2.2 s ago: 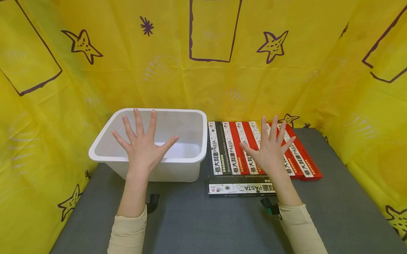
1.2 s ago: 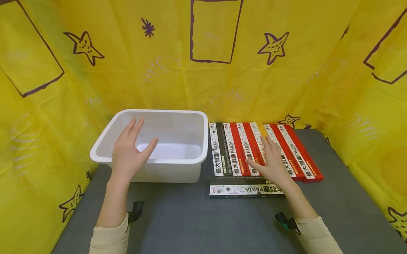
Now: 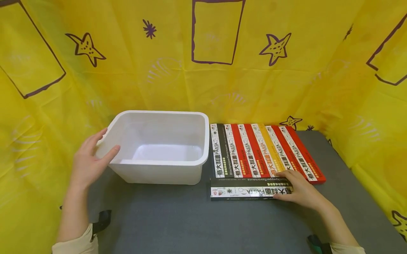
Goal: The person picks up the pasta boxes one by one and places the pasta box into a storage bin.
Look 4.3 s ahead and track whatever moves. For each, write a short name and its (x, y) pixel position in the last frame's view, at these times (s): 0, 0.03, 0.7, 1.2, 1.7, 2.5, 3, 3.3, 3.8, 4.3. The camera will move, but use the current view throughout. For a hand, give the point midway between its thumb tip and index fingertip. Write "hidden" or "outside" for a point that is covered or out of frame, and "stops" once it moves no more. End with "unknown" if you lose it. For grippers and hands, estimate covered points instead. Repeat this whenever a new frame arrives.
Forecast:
black pasta box: (251, 189) (251, 189) (251, 189) (251, 189) (251, 190) (252, 191) (252, 189) (250, 188) (255, 186) (242, 171)
right hand: (273, 188) (273, 188) (274, 193) (274, 194) (277, 194) (278, 196) (280, 190) (278, 188) (288, 184) (280, 170)

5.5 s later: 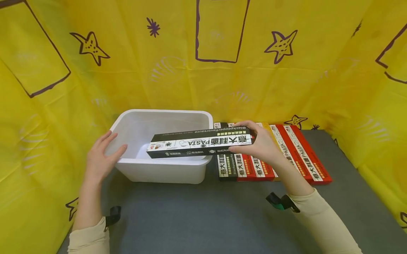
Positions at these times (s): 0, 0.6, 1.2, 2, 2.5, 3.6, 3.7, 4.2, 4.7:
black pasta box: (200, 142) (194, 143) (193, 147) (189, 148) (180, 153) (174, 157) stops
right hand: (231, 138) (218, 138) (201, 137) (201, 134) (194, 141) (222, 142) (227, 144) (272, 153) (300, 158)

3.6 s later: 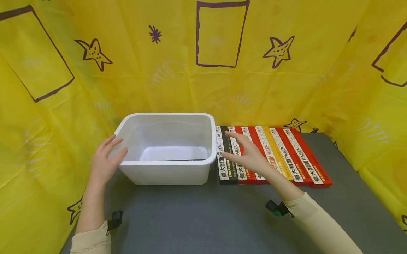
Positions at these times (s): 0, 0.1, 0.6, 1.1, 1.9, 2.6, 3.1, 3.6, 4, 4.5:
right hand: (222, 144) (227, 146) (272, 155) (300, 160) (319, 176) (313, 178) (314, 178) (321, 175) (325, 172) (326, 169)

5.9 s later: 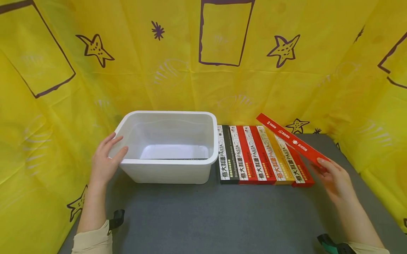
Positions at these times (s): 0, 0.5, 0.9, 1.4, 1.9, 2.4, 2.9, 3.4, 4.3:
red pasta box: (294, 141) (275, 137) (259, 133) (236, 135) (221, 136) (214, 132) (208, 132) (199, 139) (190, 141)

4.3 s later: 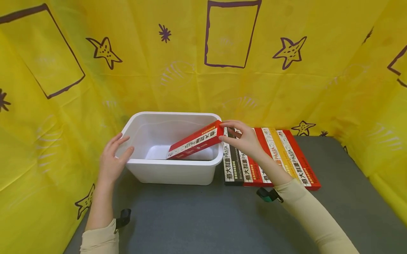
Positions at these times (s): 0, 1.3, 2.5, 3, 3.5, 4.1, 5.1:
red pasta box: (195, 142) (180, 153) stops
right hand: (219, 131) (240, 143) (280, 161) (297, 168) (305, 175) (305, 179) (305, 180)

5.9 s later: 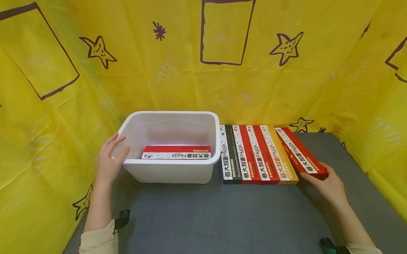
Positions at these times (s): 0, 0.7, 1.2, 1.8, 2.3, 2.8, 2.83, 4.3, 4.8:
red pasta box: (301, 152) (302, 150) (304, 149) (300, 141) (283, 135) (260, 128) (258, 129) (208, 149) (202, 148)
right hand: (314, 169) (315, 165) (318, 160) (322, 154) (311, 146) (298, 139) (296, 139) (245, 144) (242, 138)

